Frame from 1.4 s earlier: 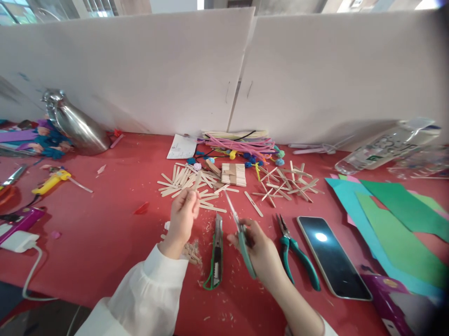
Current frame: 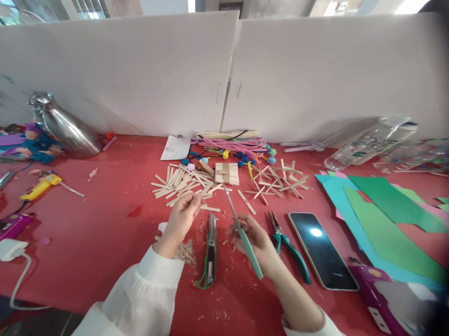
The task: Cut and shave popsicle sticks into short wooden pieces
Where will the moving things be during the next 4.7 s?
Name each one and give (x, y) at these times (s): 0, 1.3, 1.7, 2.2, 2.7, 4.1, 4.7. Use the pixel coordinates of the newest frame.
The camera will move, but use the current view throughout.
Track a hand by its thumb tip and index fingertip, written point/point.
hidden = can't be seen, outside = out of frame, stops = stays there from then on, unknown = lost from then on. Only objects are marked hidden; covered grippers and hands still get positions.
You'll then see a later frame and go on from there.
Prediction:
green-handled scissors: (241, 231) (232, 246) (232, 240) (235, 244) (232, 242) (237, 245) (229, 245)
wooden popsicle stick: (197, 196) (206, 198) (208, 195) (207, 198) (208, 199) (208, 197) (202, 194)
left hand: (202, 196)/(203, 206) (202, 202)/(197, 215) (201, 203)/(201, 213) (202, 201)/(199, 213) (202, 204)/(201, 213) (203, 200)/(202, 210) (197, 196)/(199, 206)
right hand: (231, 240)/(235, 221) (229, 255)/(229, 255) (235, 251)/(226, 238) (227, 252)/(225, 251) (235, 251)/(226, 244) (230, 254)/(226, 255) (217, 252)/(220, 240)

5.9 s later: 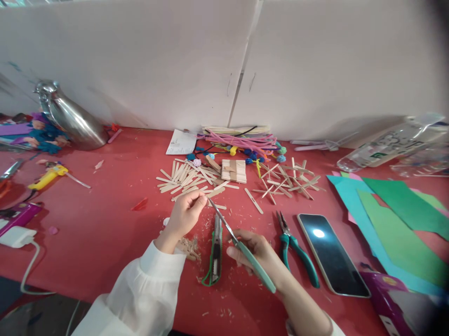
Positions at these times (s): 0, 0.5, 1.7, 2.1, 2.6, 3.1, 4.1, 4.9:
right hand: (223, 251)/(225, 245) (224, 249)/(224, 244) (225, 247)/(225, 247) (225, 247)/(224, 246) (222, 250)/(225, 246) (221, 249)/(227, 252) (225, 254)/(229, 257) (236, 250)/(235, 252)

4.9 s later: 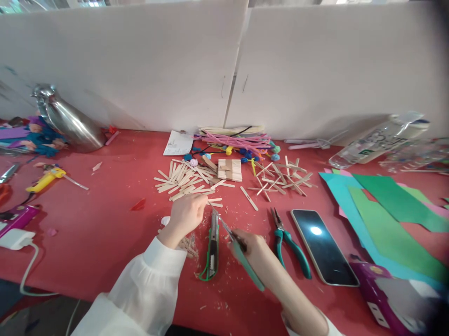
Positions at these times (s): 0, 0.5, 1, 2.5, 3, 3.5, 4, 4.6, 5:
green-handled scissors: (237, 245) (234, 244) (240, 239) (235, 208) (230, 213) (237, 210) (232, 236) (232, 240) (233, 241)
wooden popsicle stick: (211, 200) (206, 192) (205, 188) (245, 227) (243, 226) (243, 225) (205, 186) (206, 191) (209, 192)
left hand: (201, 201)/(204, 209) (204, 193)/(204, 203) (201, 192)/(204, 200) (237, 228)/(241, 238) (236, 226)/(234, 240) (235, 226)/(230, 238) (202, 190)/(203, 199) (202, 193)/(202, 202) (203, 196)/(201, 206)
right hand: (232, 246)/(231, 248) (225, 248)/(228, 255) (224, 242)/(229, 235) (236, 229)/(243, 198) (230, 231)/(237, 200) (230, 228)/(237, 206) (227, 244)/(221, 223) (224, 251)/(228, 247) (224, 244)/(223, 244)

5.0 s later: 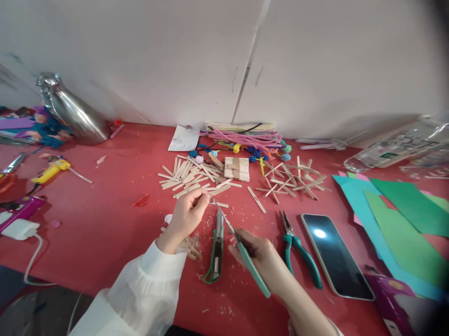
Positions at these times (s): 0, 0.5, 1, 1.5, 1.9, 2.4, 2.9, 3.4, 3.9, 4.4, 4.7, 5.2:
green-handled scissors: (239, 244) (241, 245) (239, 243) (239, 246) (239, 245) (238, 250) (240, 254) (237, 248) (238, 249) (237, 250) (241, 248) (236, 246)
right hand: (230, 247)/(228, 246) (229, 249)/(223, 243) (229, 247)/(229, 247) (229, 248)/(227, 249) (228, 248)/(223, 245) (225, 250)/(230, 253) (229, 256)/(229, 258) (230, 249)/(230, 246) (227, 250)/(232, 252) (229, 251)/(233, 255) (229, 253)/(235, 258) (242, 255)/(234, 249)

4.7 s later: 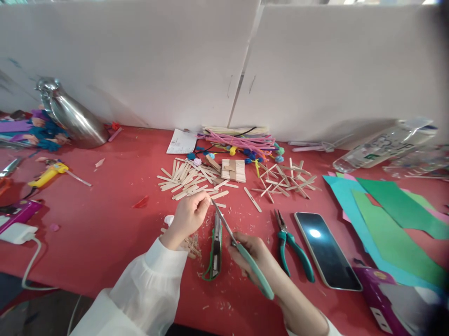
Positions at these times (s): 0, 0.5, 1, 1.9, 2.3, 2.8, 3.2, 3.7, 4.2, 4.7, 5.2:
green-handled scissors: (239, 245) (235, 245) (244, 243) (245, 245) (258, 226) (253, 217) (265, 225) stops
wooden popsicle stick: (216, 196) (216, 200) (218, 195) (209, 193) (197, 184) (210, 188) (216, 190) (235, 209) (226, 203) (224, 205) (231, 213)
green utility knife: (215, 246) (215, 246) (215, 246) (215, 246) (215, 246) (215, 246) (215, 246) (215, 246) (215, 246) (234, 242) (248, 237)
left hand: (210, 199)/(206, 211) (207, 202)/(204, 213) (211, 196)/(207, 209) (202, 194)/(206, 199) (198, 186)/(202, 189) (206, 191)/(206, 196) (210, 195)/(208, 198) (227, 211)/(224, 214) (219, 209)/(217, 211) (216, 209)/(216, 206) (223, 216)/(219, 214)
right hand: (227, 251)/(233, 256) (240, 253)/(232, 247) (232, 248)/(231, 251) (236, 251)/(230, 254) (255, 227)/(258, 216) (254, 217)/(251, 216) (210, 231)/(214, 214) (236, 211)/(237, 220) (227, 218)/(225, 218) (230, 238)/(229, 232) (244, 217)/(243, 218)

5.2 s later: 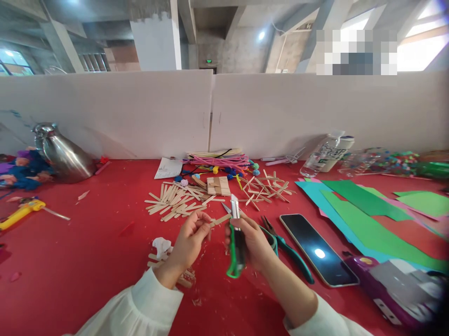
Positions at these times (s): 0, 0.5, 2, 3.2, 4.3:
wooden popsicle stick: (219, 220) (220, 229) (226, 258) stops
green utility knife: (236, 238) (239, 239) (232, 284) (238, 289) (229, 277)
left hand: (212, 223)/(208, 223) (215, 235)/(218, 234) (211, 257)/(211, 266) (214, 258)/(212, 269) (214, 258)/(214, 270)
right hand: (230, 220)/(231, 224) (224, 220)/(229, 229) (245, 307)/(230, 272) (249, 313)/(235, 274) (253, 327)/(232, 279)

